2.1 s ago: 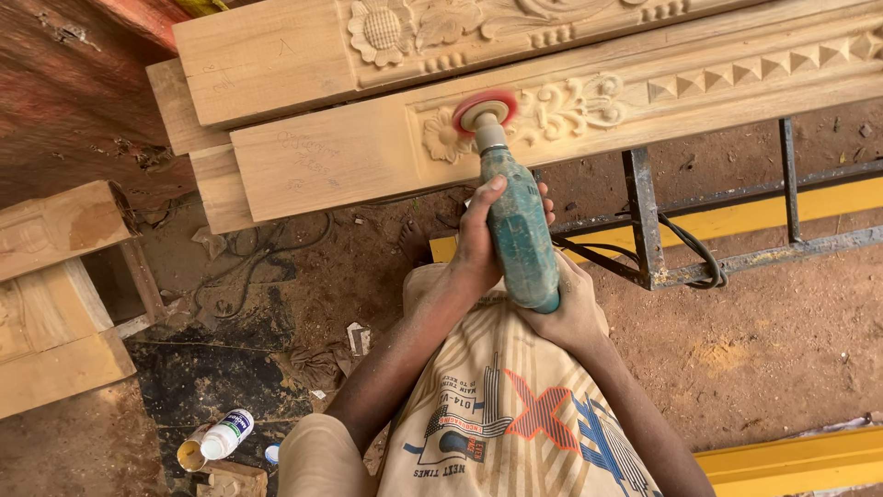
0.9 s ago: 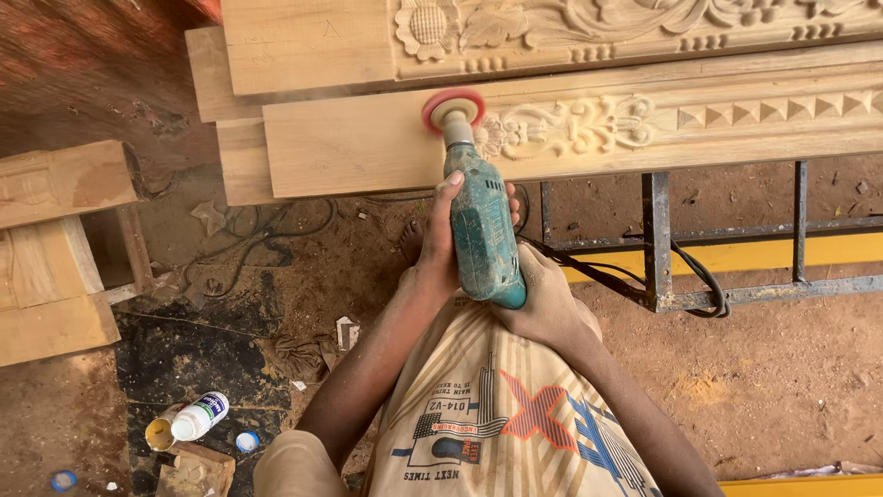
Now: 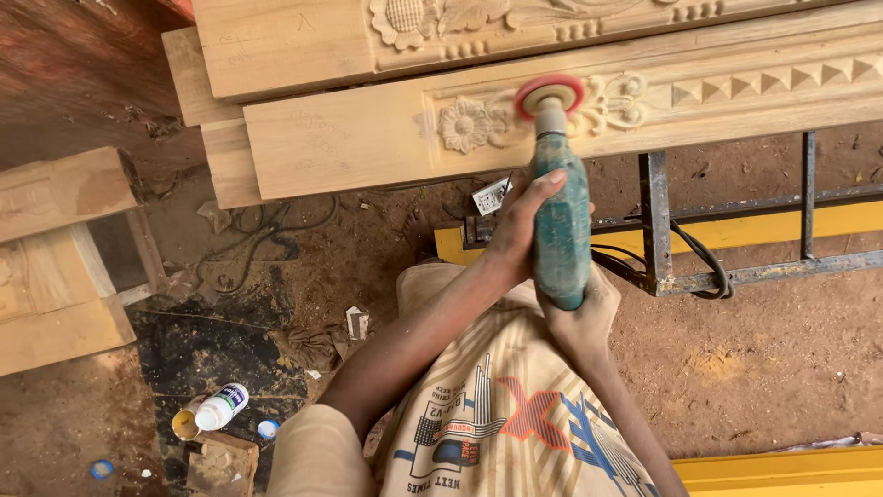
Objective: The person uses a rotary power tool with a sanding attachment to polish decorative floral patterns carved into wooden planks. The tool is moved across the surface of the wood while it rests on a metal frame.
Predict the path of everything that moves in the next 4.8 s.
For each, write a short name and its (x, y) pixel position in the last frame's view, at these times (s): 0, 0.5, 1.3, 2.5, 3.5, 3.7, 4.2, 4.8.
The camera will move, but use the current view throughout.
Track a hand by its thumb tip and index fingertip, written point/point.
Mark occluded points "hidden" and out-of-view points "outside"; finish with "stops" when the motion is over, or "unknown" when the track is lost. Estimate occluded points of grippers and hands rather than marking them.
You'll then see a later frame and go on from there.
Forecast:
teal power drill with red brush wheel: (559, 207) (565, 217) (552, 225) (567, 216) (661, 217) (668, 212) outside outside
left hand: (555, 180)/(572, 175) (568, 185)/(581, 187) (546, 195)/(558, 192) (579, 193)/(576, 185) (684, 191)/(678, 188) (686, 187)/(674, 183) outside outside
right hand: (540, 284)/(552, 264) (543, 294)/(552, 273) (549, 314)/(556, 288) (532, 291)/(547, 265) (639, 298)/(654, 265) (647, 294)/(660, 263) (842, 333)/(857, 292) outside

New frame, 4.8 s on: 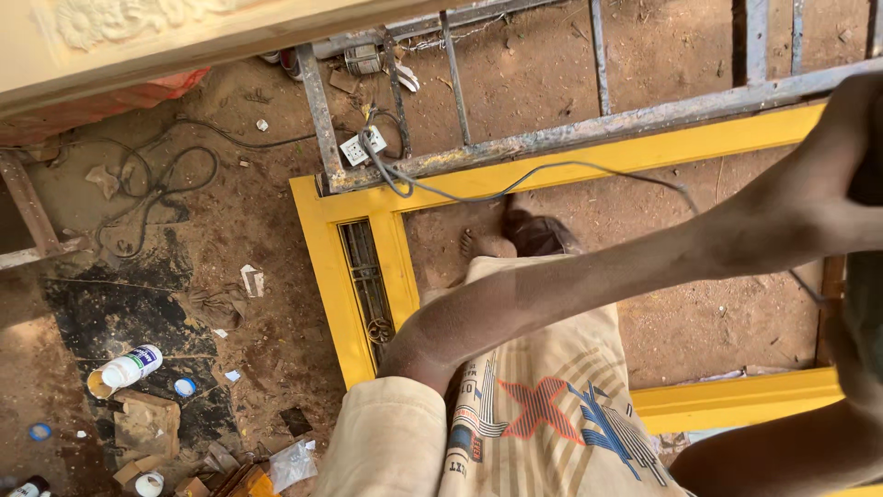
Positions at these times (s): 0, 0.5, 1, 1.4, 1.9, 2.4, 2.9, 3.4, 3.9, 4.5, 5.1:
teal power drill with red brush wheel: (869, 235) (701, 167) (599, 160) (560, 138) (528, 36) (516, 8) (493, 19) (457, 29) (380, 41) (427, 47) (511, 32)
left hand: outside (728, 172)/(696, 107) (617, 135)/(597, 88) (526, 65)/(556, 63) outside outside outside outside/(457, 3) (385, 12)/(388, 25) (441, 18)/(431, 21) (535, 1)/(519, 4)
right hand: (759, 276)/(783, 243) (676, 264)/(709, 228) (641, 238)/(640, 173) (602, 205)/(604, 135) (572, 109)/(571, 50) (541, 90)/(548, 49) (519, 102)/(527, 64) (498, 116)/(499, 58) (438, 123)/(440, 68) (478, 123)/(477, 69) (538, 118)/(550, 72)

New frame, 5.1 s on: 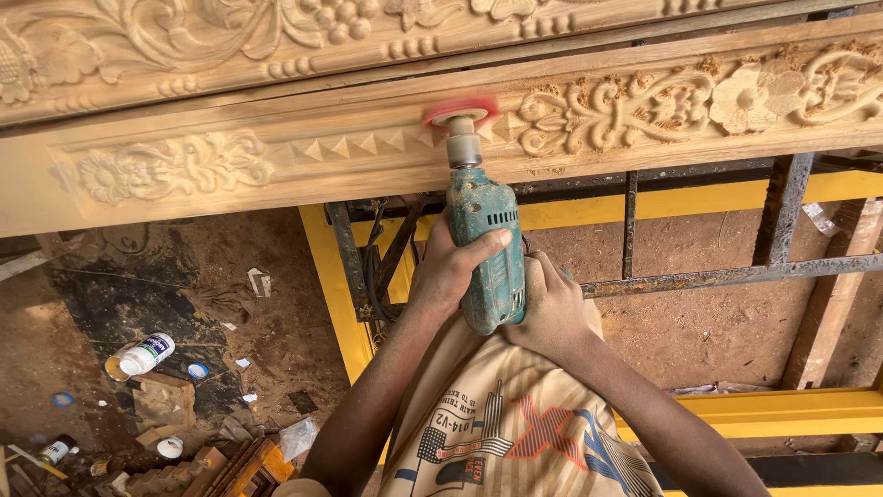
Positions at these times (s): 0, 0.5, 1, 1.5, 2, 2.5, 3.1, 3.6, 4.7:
teal power drill with red brush wheel: (483, 232) (517, 222) (504, 215) (517, 237) (478, 248) (378, 255) (405, 222) (473, 211) (421, 214)
left hand: (502, 237)/(493, 208) (538, 224)/(525, 193) (527, 225)/(527, 198) (538, 252)/(533, 220) (493, 260)/(494, 229) (382, 258)/(388, 219) (412, 227)/(423, 197) (489, 215)/(488, 194) (433, 205)/(433, 181)
right hand: (504, 308)/(521, 269) (529, 297)/(546, 262) (526, 300)/(545, 252) (536, 316)/(554, 279) (527, 324)/(533, 282) (451, 314)/(450, 277) (469, 289)/(475, 256) (514, 293)/(525, 248) (451, 298)/(485, 236)

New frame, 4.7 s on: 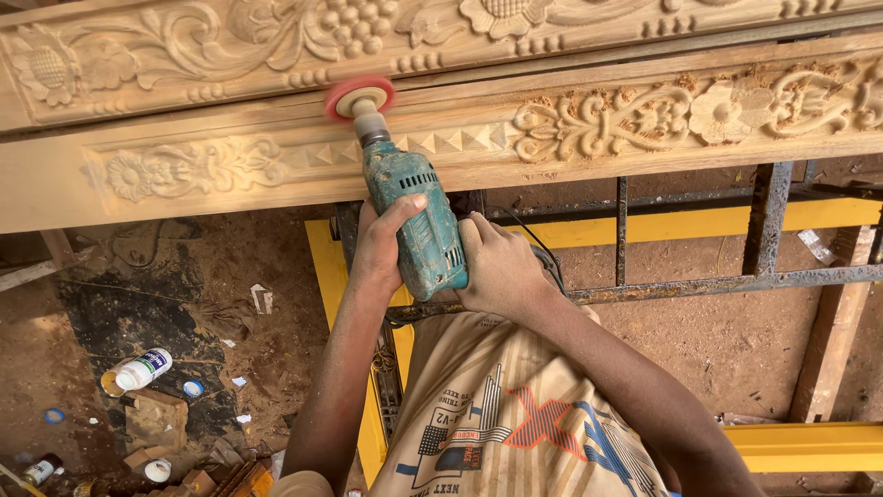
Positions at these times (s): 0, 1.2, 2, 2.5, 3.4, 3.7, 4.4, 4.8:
teal power drill with red brush wheel: (408, 207) (427, 202) (449, 203) (463, 203) (536, 192) (583, 188) (467, 198) (495, 194)
left hand: (419, 197)/(422, 178) (440, 204)/(437, 185) (466, 204)/(462, 184) (480, 205)/(475, 185) (555, 200)/(552, 187) (603, 201)/(598, 196) (486, 200)/(486, 185) (516, 196)/(514, 181)
right hand: (435, 290)/(469, 231) (471, 275)/(481, 238) (484, 276)/(496, 241) (490, 279)/(506, 242) (539, 276)/(560, 246) (565, 275)/(593, 245) (503, 275)/(515, 239) (515, 270)/(534, 240)

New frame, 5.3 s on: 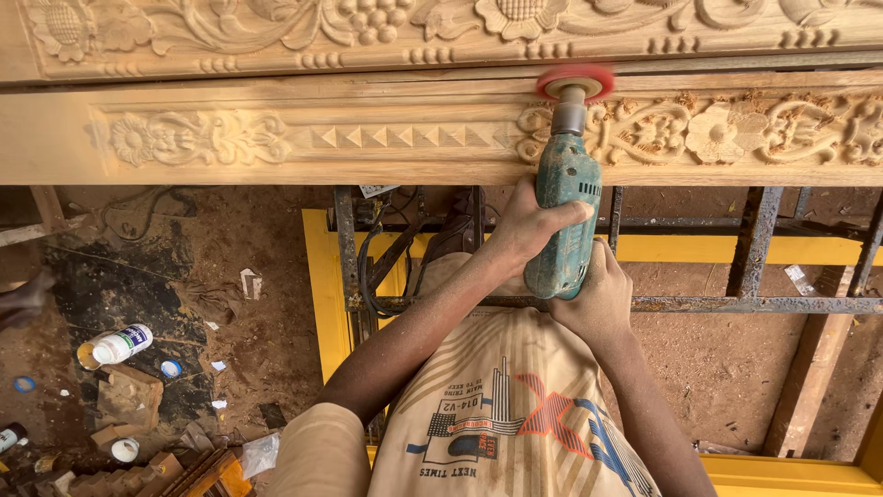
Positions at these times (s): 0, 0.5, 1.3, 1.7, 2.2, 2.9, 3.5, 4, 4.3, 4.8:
teal power drill with red brush wheel: (564, 200) (502, 201) (517, 202) (508, 198) (452, 205) (449, 198) (476, 198) (492, 194) (496, 194) (528, 192)
left hand: (582, 212)/(579, 203) (517, 210)/(516, 195) (532, 211)/(532, 200) (523, 210)/(526, 198) (471, 214)/(482, 196) (473, 210)/(481, 192) (499, 210)/(505, 192) (514, 211)/(517, 195) (522, 212)/(525, 192) (553, 211)/(553, 195)
right hand: (549, 282)/(575, 254) (510, 282)/(531, 251) (520, 286)/(542, 254) (517, 282)/(543, 251) (478, 278)/(498, 255) (470, 276)/(489, 249) (487, 275)/(511, 247) (494, 273)/(518, 249) (499, 275)/(523, 250) (521, 273)/(547, 247)

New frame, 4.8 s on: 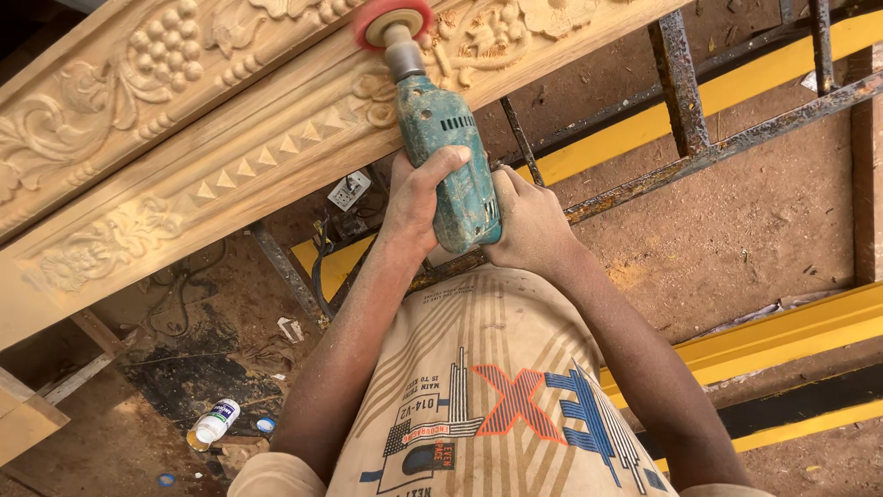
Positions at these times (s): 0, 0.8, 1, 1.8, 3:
teal power drill with red brush wheel: (441, 149) (484, 134) (459, 150) (413, 175) (391, 178)
left hand: (462, 156)/(467, 140) (504, 144)/(499, 130) (480, 153)/(482, 140) (429, 177)/(432, 161) (428, 188)/(424, 172)
right hand: (481, 230)/(493, 194) (512, 226)/(527, 179) (498, 228)/(513, 190) (463, 246)/(469, 205) (408, 268)/(428, 230)

